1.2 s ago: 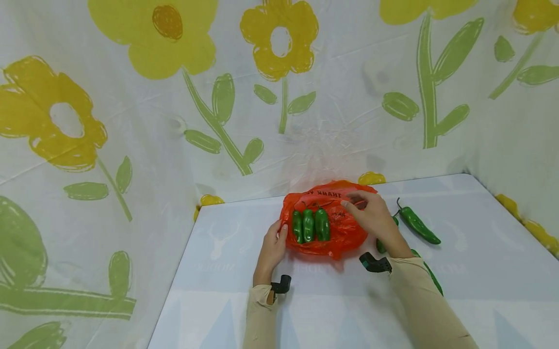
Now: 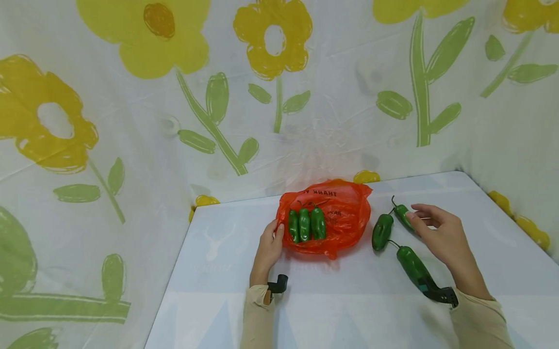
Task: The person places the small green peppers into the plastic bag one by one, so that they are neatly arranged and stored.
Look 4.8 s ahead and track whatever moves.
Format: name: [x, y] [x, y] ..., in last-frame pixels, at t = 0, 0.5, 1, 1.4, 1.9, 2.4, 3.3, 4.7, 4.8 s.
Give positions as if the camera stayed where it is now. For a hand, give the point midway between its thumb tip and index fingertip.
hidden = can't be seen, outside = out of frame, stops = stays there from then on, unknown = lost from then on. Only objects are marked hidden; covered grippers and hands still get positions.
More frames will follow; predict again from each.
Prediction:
plump green pepper: [418, 272] [418, 272] [418, 272] [418, 272] [418, 272] [418, 273] [417, 273] [409, 260] [408, 259]
right hand: [410, 211] [423, 226] [426, 242] [425, 254] [421, 263] [419, 266] [420, 264] [414, 254] [413, 253]

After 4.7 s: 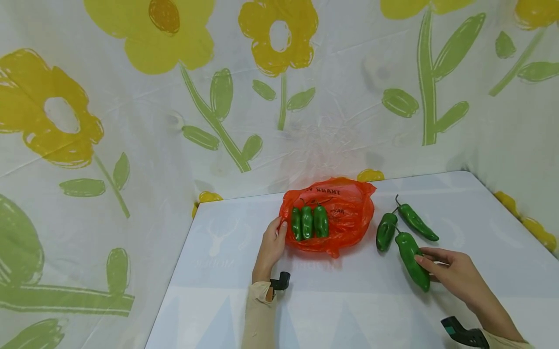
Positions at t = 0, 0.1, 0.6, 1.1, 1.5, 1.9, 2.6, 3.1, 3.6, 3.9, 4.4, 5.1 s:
plump green pepper: [412, 260] [411, 259] [405, 253] [394, 243] [387, 237] [380, 229] [368, 219] [361, 215] [355, 212] [351, 211] [344, 210] [341, 208]
right hand: [418, 254] [417, 253] [409, 247] [398, 239] [390, 232] [383, 223] [370, 212] [365, 208] [358, 204] [353, 204] [347, 202] [344, 202]

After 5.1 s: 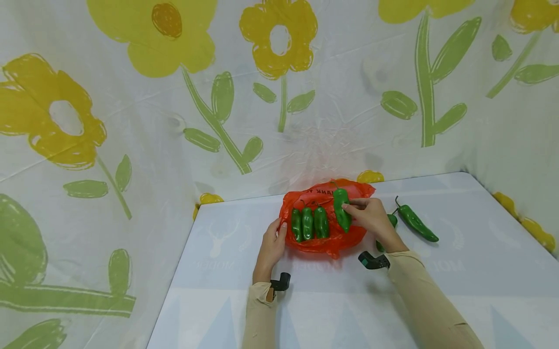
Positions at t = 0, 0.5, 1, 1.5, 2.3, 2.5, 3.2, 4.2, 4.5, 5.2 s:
plump green pepper: [341, 209] [340, 210] [340, 210] [339, 212] [337, 216] [337, 217] [335, 220] stops
right hand: [344, 203] [343, 204] [343, 205] [343, 206] [339, 212] [338, 214] [338, 217] stops

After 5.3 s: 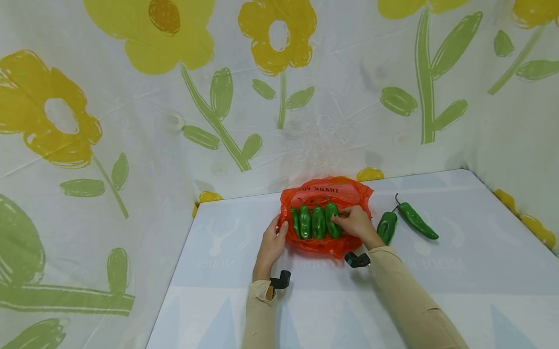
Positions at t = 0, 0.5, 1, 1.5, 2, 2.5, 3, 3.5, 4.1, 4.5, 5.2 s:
right hand: [334, 218] [332, 219] [332, 220] [332, 220] [336, 216] [348, 203] [377, 195] [408, 197] [432, 202] [437, 207] [432, 214]

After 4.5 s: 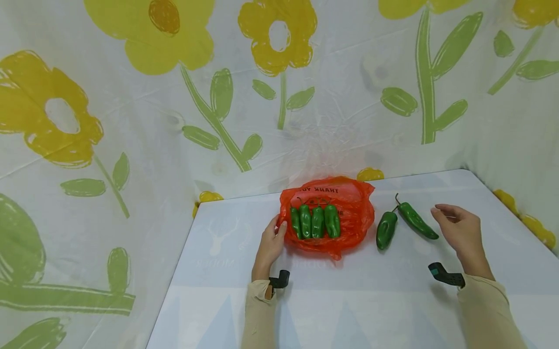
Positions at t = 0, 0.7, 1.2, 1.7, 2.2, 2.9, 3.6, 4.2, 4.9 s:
curved green pepper: [417, 221] [417, 221] [416, 222] [415, 222] [416, 223] [416, 223] [416, 221] [410, 217] [406, 215]
right hand: [437, 207] [432, 213] [430, 220] [425, 223] [425, 224] [425, 225] [423, 221] [417, 217] [412, 215]

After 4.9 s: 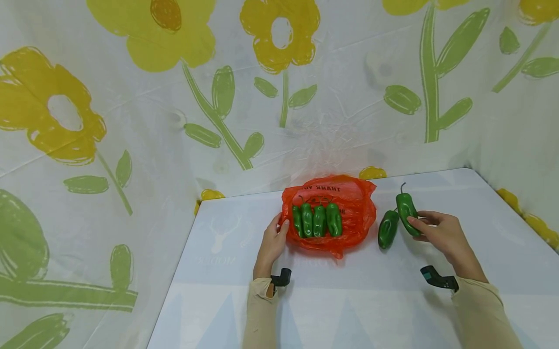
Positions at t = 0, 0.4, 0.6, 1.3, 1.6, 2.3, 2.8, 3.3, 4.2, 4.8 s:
curved green pepper: [408, 214] [405, 213] [402, 212] [390, 209] [384, 208] [362, 210] [354, 213] [350, 214] [349, 217] [348, 218]
right hand: [414, 214] [410, 214] [408, 213] [395, 209] [388, 208] [365, 210] [356, 215] [353, 216] [351, 220] [351, 223]

